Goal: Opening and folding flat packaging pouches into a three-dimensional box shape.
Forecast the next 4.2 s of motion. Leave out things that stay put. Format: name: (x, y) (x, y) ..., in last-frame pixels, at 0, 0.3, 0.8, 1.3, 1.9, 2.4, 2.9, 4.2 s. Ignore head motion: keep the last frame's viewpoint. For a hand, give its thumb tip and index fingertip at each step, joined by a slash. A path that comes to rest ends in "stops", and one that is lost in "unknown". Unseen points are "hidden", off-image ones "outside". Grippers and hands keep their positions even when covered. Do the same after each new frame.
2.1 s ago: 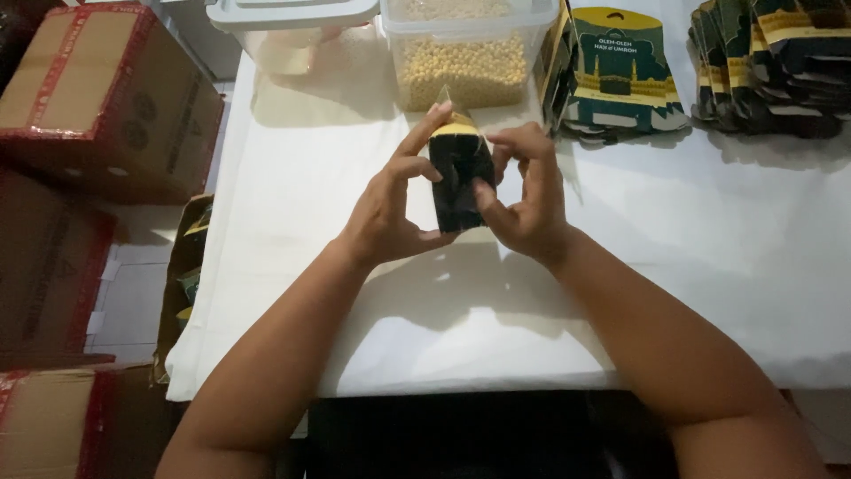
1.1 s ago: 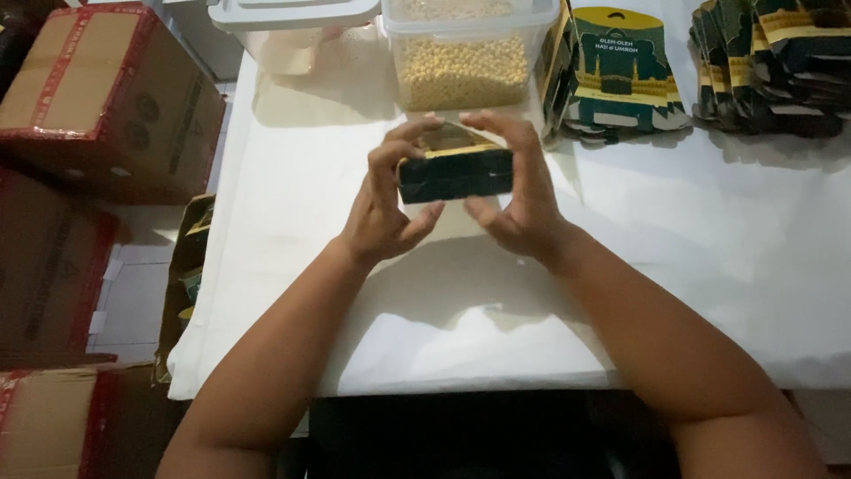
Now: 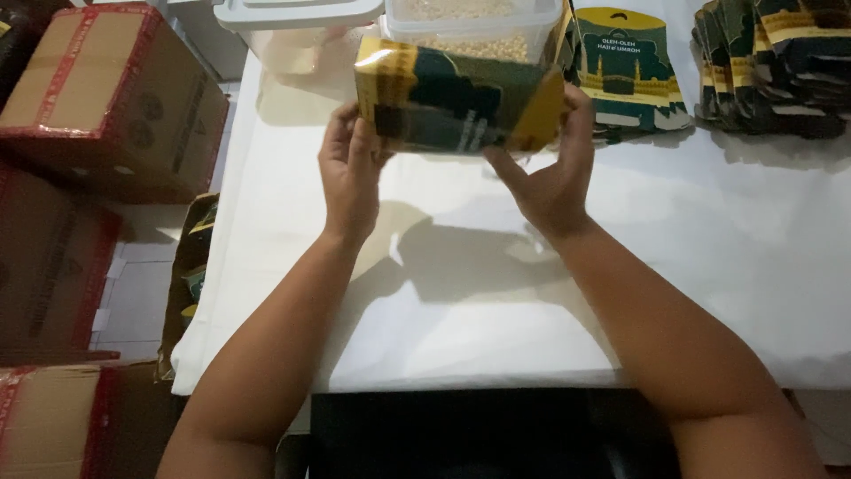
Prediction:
green and yellow packaging box: (459, 100) (472, 133) (459, 151) (425, 136) (434, 137) (449, 149) (450, 166) (450, 160)
left hand: (362, 127)/(372, 106) (411, 141)/(380, 95) (465, 203)/(424, 111) (448, 173)/(373, 99) (447, 173)/(389, 105) (455, 178)/(413, 114) (464, 193)/(434, 130) (466, 198)/(417, 124)
right hand: (491, 144)/(544, 94) (495, 146)/(546, 91) (473, 193)/(508, 96) (508, 130)/(506, 131) (533, 130)/(531, 146) (562, 203)/(507, 142) (497, 178)/(478, 168) (497, 170)/(495, 160)

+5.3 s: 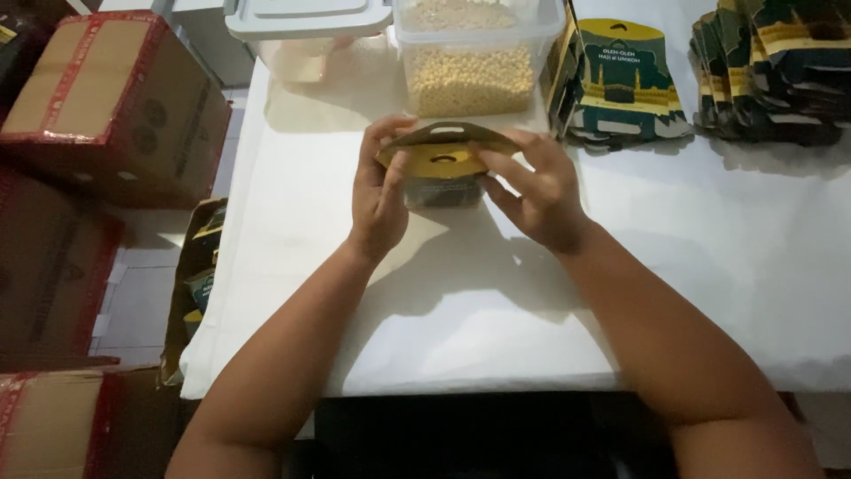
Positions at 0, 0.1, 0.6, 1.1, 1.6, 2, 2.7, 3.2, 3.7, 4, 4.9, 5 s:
green and yellow packaging box: (445, 162) (445, 162) (439, 172) (430, 174) (456, 169) (333, 161) hidden hidden hidden hidden hidden hidden
flat green and yellow packaging blanks: (562, 77) (562, 77) (562, 77) (562, 77) (562, 77) (562, 77) (562, 77) (562, 77) (562, 77) (595, 85) hidden hidden
left hand: (399, 158)/(410, 124) (405, 162)/(408, 128) (404, 162)/(403, 127) (417, 161)/(403, 122) (449, 219)/(442, 163) (319, 212)/(286, 170) (134, 271)/(134, 273) (423, 160)/(419, 145) (473, 184)/(477, 177) (476, 190)/(479, 180) stops
right hand: (479, 174)/(475, 150) (481, 175)/(486, 135) (464, 183)/(483, 162) (419, 200)/(430, 143) (493, 161)/(515, 130) (451, 221)/(443, 201) (451, 236)/(442, 214) (463, 196)/(466, 187) (564, 87)/(633, 57) (628, 81)/(686, 41) (553, 125)/(590, 96) (567, 121)/(593, 97)

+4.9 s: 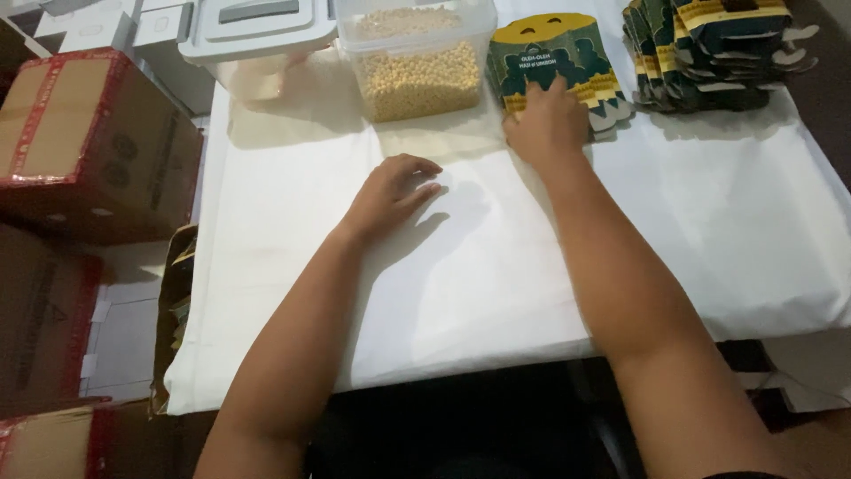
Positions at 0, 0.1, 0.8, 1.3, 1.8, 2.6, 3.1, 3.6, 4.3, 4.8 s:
green and yellow packaging box: (545, 64) (544, 62) (567, 26) (426, 141) (419, 125) (402, 136) (412, 138) (411, 143) (401, 145) (401, 145)
left hand: (436, 187)/(438, 174) (435, 185)/(438, 173) (401, 147)/(423, 148) (369, 177)/(385, 154) (407, 171)/(384, 136) (426, 185)/(342, 101) (425, 187)/(332, 127) (399, 181)/(391, 154) (378, 157)/(376, 129) (419, 203)/(419, 161)
right hand: (505, 116)/(535, 86) (517, 110)/(538, 86) (593, 64)/(611, 30) (453, 112)/(474, 96) (469, 132)/(447, 124) (436, 191)/(456, 108) (426, 163)/(428, 126) (425, 166)/(413, 151) (452, 174)/(444, 146) (413, 203)/(420, 176)

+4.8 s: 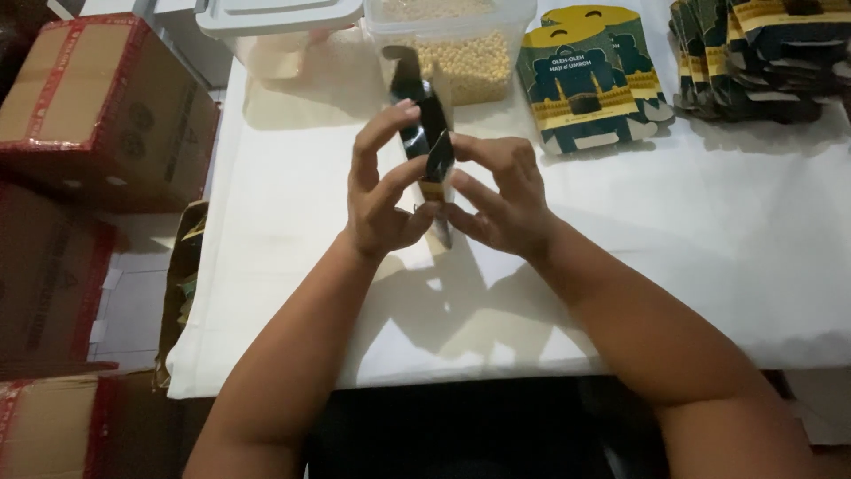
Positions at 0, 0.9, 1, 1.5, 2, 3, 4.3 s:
green and yellow packaging box: (425, 140) (449, 123) (442, 121) (429, 132) (476, 117) (448, 121) (453, 137)
left hand: (440, 204)/(443, 158) (450, 184)/(441, 169) (448, 185)/(440, 172) (401, 150)/(372, 85) (465, 194)/(446, 160) (457, 194)/(440, 175) (434, 161)/(438, 139)
right hand: (433, 202)/(444, 175) (442, 174)/(455, 165) (442, 178)/(452, 169) (444, 188)/(477, 154) (488, 149)/(469, 150) (457, 207)/(450, 173) (447, 158)/(464, 148)

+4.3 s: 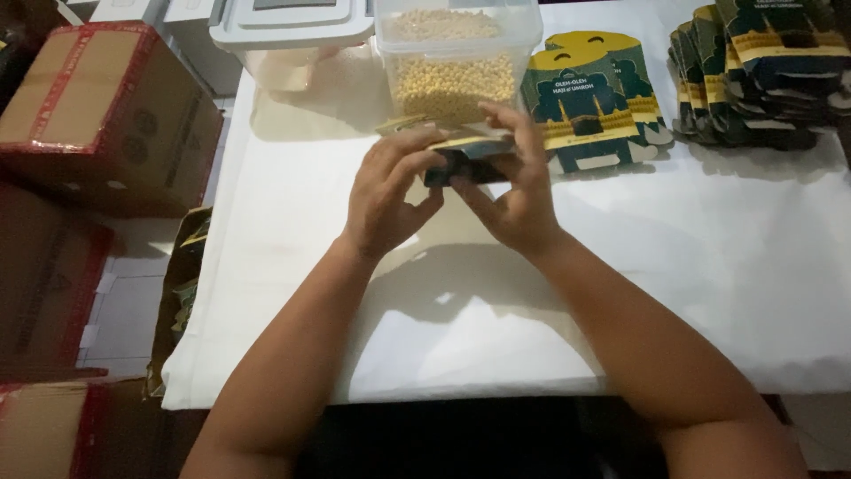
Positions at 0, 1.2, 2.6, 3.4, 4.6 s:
green and yellow packaging box: (459, 154) (459, 158) (438, 161) (426, 149) (456, 177)
left hand: (438, 177)/(444, 157) (448, 177)/(453, 149) (455, 180)/(443, 168) (395, 147)/(363, 107) (471, 212)/(435, 165)
right hand: (452, 175)/(469, 166) (474, 173)/(466, 165) (452, 187)/(453, 153) (446, 195)/(472, 152) (467, 190)/(482, 142)

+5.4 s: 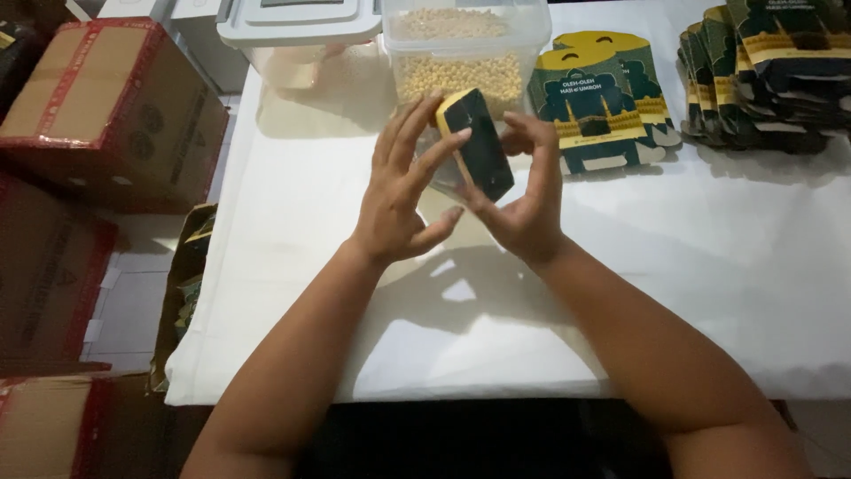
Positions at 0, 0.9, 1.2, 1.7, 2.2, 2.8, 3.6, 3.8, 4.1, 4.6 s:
green and yellow packaging box: (473, 146) (461, 174) (461, 174) (474, 161) (456, 95) (445, 144) (455, 171) (450, 163) (448, 161) (441, 163)
left hand: (469, 203)/(464, 132) (469, 208)/(443, 156) (469, 205)/(444, 157) (456, 183)/(453, 131) (412, 135)/(387, 109) (471, 197)/(413, 99) (473, 212)/(438, 119) (475, 212)/(433, 110) (407, 156)/(422, 114) (392, 159)/(413, 122)
right hand: (460, 196)/(505, 120) (457, 207)/(482, 153) (456, 203)/(481, 156) (470, 188)/(510, 135) (487, 152)/(534, 100) (490, 149)/(479, 123) (485, 219)/(469, 181) (485, 198)/(478, 164) (470, 175)/(474, 154) (464, 178)/(472, 148)

